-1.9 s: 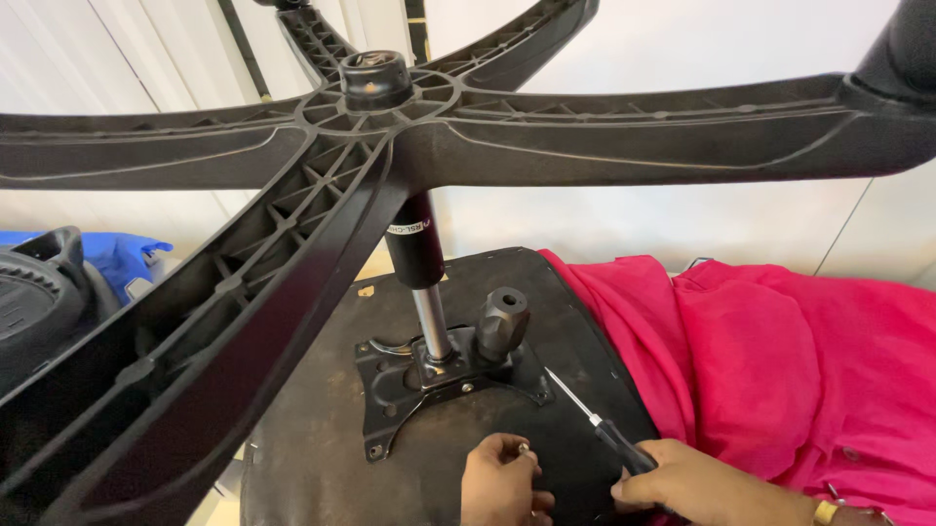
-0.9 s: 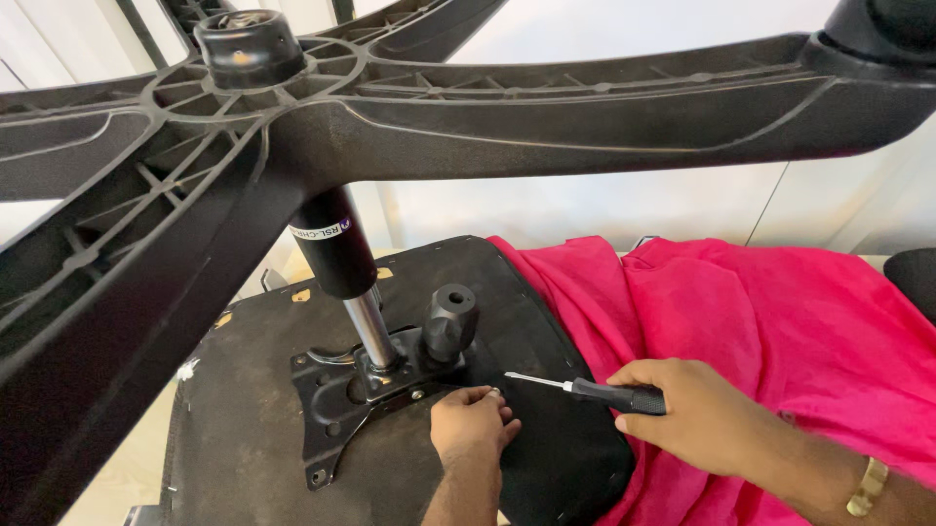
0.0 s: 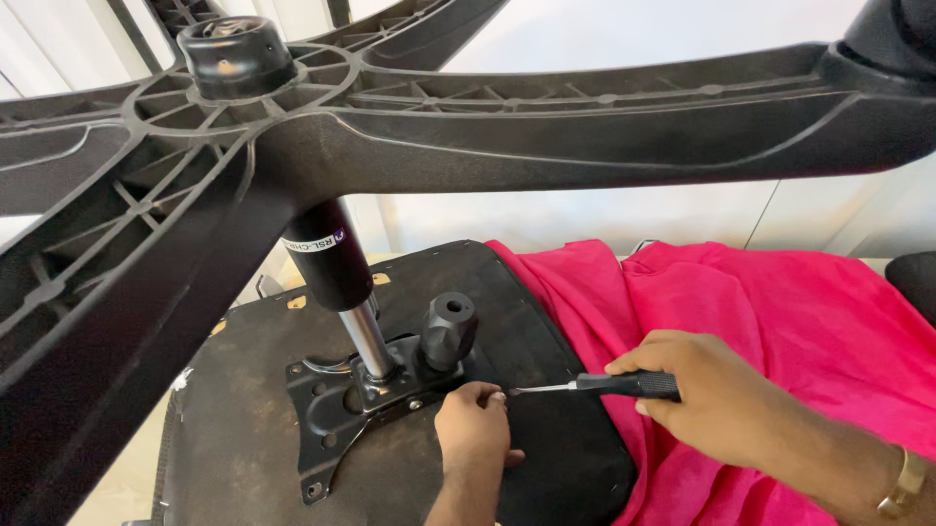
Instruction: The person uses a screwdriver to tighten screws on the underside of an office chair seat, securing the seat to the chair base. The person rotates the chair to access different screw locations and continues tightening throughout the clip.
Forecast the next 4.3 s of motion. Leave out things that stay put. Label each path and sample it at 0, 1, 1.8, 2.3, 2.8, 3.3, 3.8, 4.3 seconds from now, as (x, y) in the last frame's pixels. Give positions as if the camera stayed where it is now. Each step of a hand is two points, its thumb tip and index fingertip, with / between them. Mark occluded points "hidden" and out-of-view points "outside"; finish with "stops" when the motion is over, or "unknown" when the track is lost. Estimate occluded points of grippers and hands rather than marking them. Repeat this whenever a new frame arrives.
black-handled screwdriver: (597, 383) (577, 370) (574, 369) (562, 363) (532, 339) (527, 338) (532, 339) (525, 343)
left hand: (497, 397)/(501, 396) (495, 392)/(499, 399) (497, 394)/(503, 399) (507, 404)/(499, 385) (516, 425)/(500, 391) (509, 424)/(502, 390) (499, 420)/(501, 392) (504, 426)/(500, 400)
right hand: (637, 407)/(609, 371) (613, 371)/(576, 352) (616, 366)/(572, 352) (619, 355)/(563, 353) (554, 326)/(536, 306) (549, 294)/(518, 282) (552, 280)/(532, 284) (541, 286)/(528, 284)

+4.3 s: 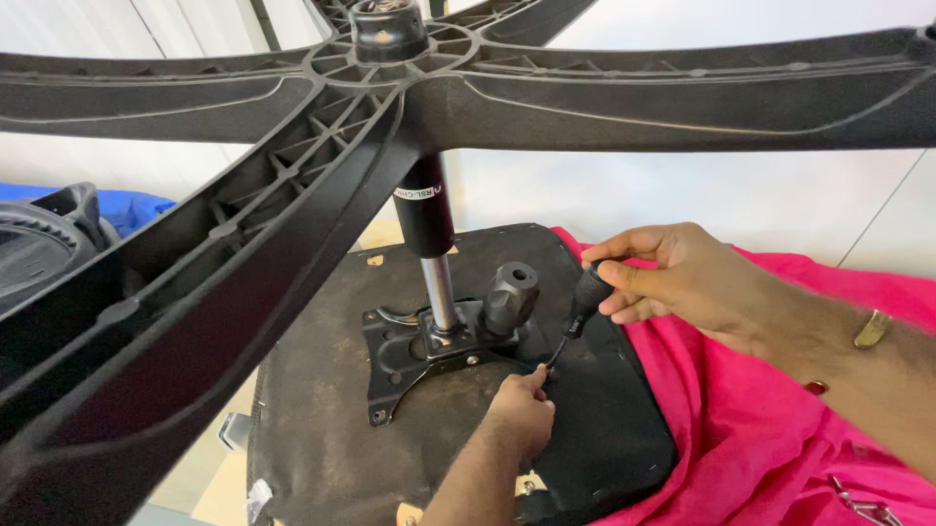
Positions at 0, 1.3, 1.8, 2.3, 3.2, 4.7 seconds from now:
right hand: (600, 265)/(587, 265) (584, 267)/(583, 265) (587, 267)/(582, 260) (585, 276)/(584, 274) (586, 274)/(570, 272) (586, 278)/(583, 283)

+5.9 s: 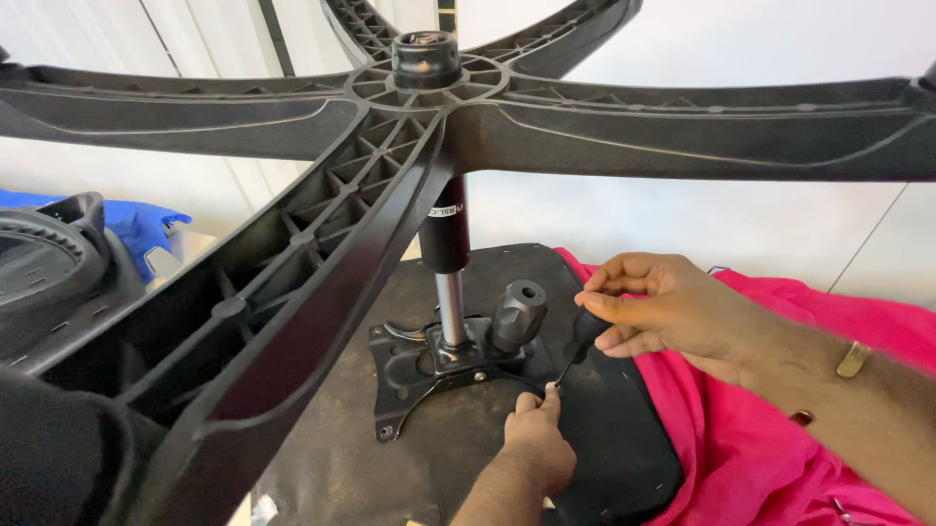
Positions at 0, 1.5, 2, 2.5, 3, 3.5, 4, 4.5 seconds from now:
left hand: (552, 454)/(546, 385) (555, 438)/(549, 384) (557, 440)/(551, 386) (555, 446)/(550, 389) (554, 444)/(549, 388) (553, 443)/(548, 388) (569, 447)/(548, 388) (610, 381)/(565, 327)
right hand: (588, 295)/(585, 301) (610, 302)/(585, 296) (588, 305)/(576, 302) (595, 309)/(581, 295) (593, 308)/(577, 301) (600, 296)/(597, 306) (609, 295)/(592, 300) (597, 305)/(588, 304)

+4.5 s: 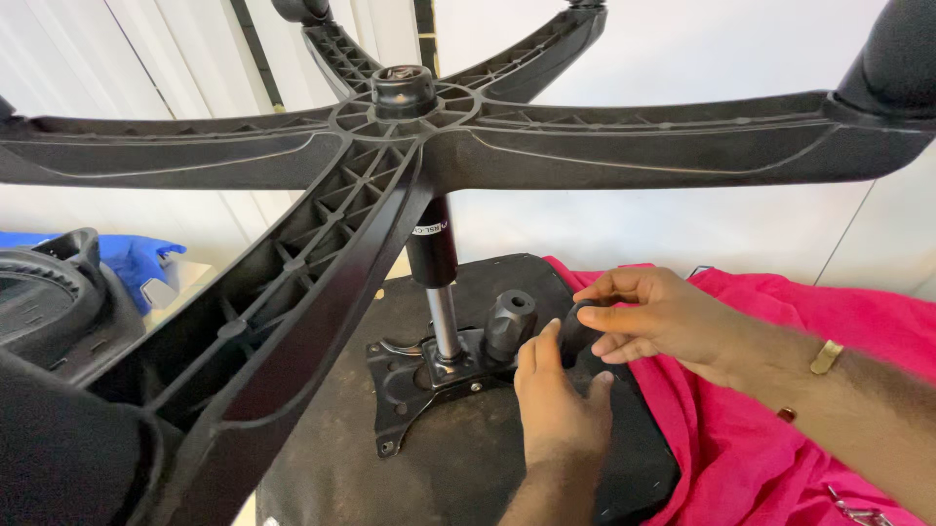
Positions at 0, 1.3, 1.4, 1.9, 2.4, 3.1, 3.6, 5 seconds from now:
black-handled screwdriver: (572, 342) (586, 331) (586, 332) (574, 323) (572, 321) (577, 328) stops
left hand: (601, 381)/(556, 330) (595, 350)/(567, 293) (595, 353)/(567, 294) (585, 347)/(559, 290) (580, 344)/(556, 288) (585, 350)/(555, 296) (589, 351)/(555, 301) (599, 355)/(568, 294)
right hand: (583, 307)/(576, 307) (598, 327)/(577, 293) (598, 329)/(575, 306) (590, 320)/(567, 294) (587, 315)/(568, 292) (575, 326)/(584, 286) (581, 325)/(572, 288) (585, 328)/(590, 294)

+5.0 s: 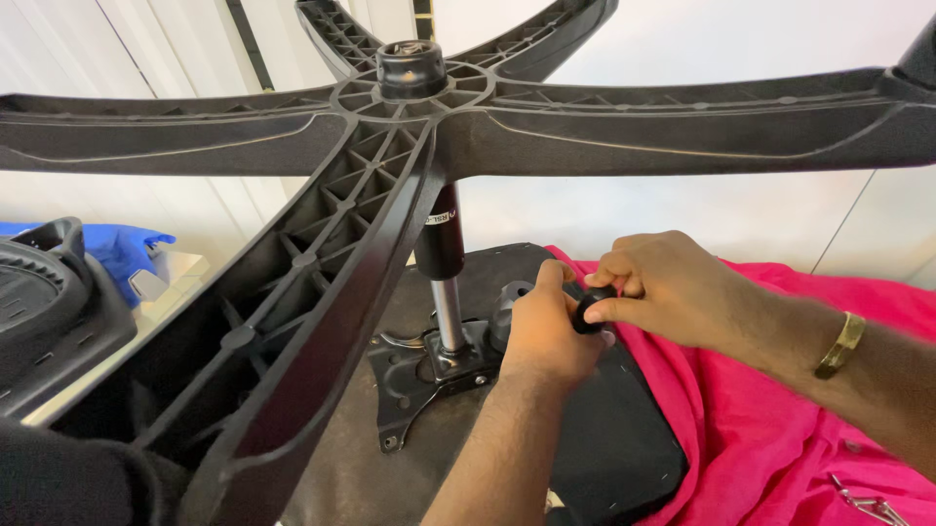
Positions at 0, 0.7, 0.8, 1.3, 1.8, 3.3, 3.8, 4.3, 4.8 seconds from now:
black-handled screwdriver: (586, 317) (589, 318) (589, 318) (597, 316) (603, 314) (593, 310) (595, 314) (602, 309) (608, 312)
left hand: (606, 346)/(573, 284) (601, 342)/(572, 277) (607, 343)/(576, 272) (613, 343)/(580, 270) (621, 338)/(592, 267) (604, 338)/(575, 276) (617, 343)/(571, 276) (617, 327)/(570, 269) (624, 340)/(585, 277)
right hand: (592, 320)/(596, 284) (606, 316)/(584, 292) (602, 318)/(593, 290) (606, 312)/(607, 287) (610, 318)/(604, 288) (606, 317)/(589, 286) (598, 323)/(582, 288) (602, 313)/(614, 288) (614, 318)/(598, 291)

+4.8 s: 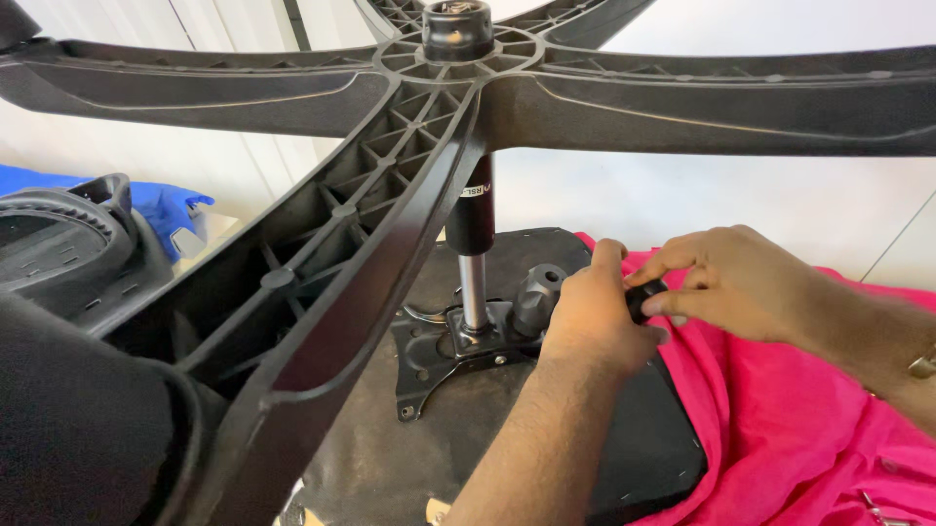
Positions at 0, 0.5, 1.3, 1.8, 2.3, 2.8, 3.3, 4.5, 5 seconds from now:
black-handled screwdriver: (639, 304) (646, 296) (621, 309) (620, 311) (606, 304) (588, 296) (605, 314) stops
left hand: (654, 334)/(618, 266) (652, 330)/(621, 271) (643, 336)/(600, 281) (633, 334)/(596, 269) (631, 338)/(590, 265) (604, 326)/(577, 262) (619, 356)/(592, 288) (540, 294)/(537, 319) (614, 343)/(589, 294)
right hand: (645, 310)/(631, 282) (634, 307)/(638, 278) (616, 327)/(612, 293) (613, 317)/(619, 287) (613, 323)/(619, 307) (573, 296)/(601, 290) (595, 279)/(629, 283) (604, 305)/(636, 285) (605, 303)/(645, 290)

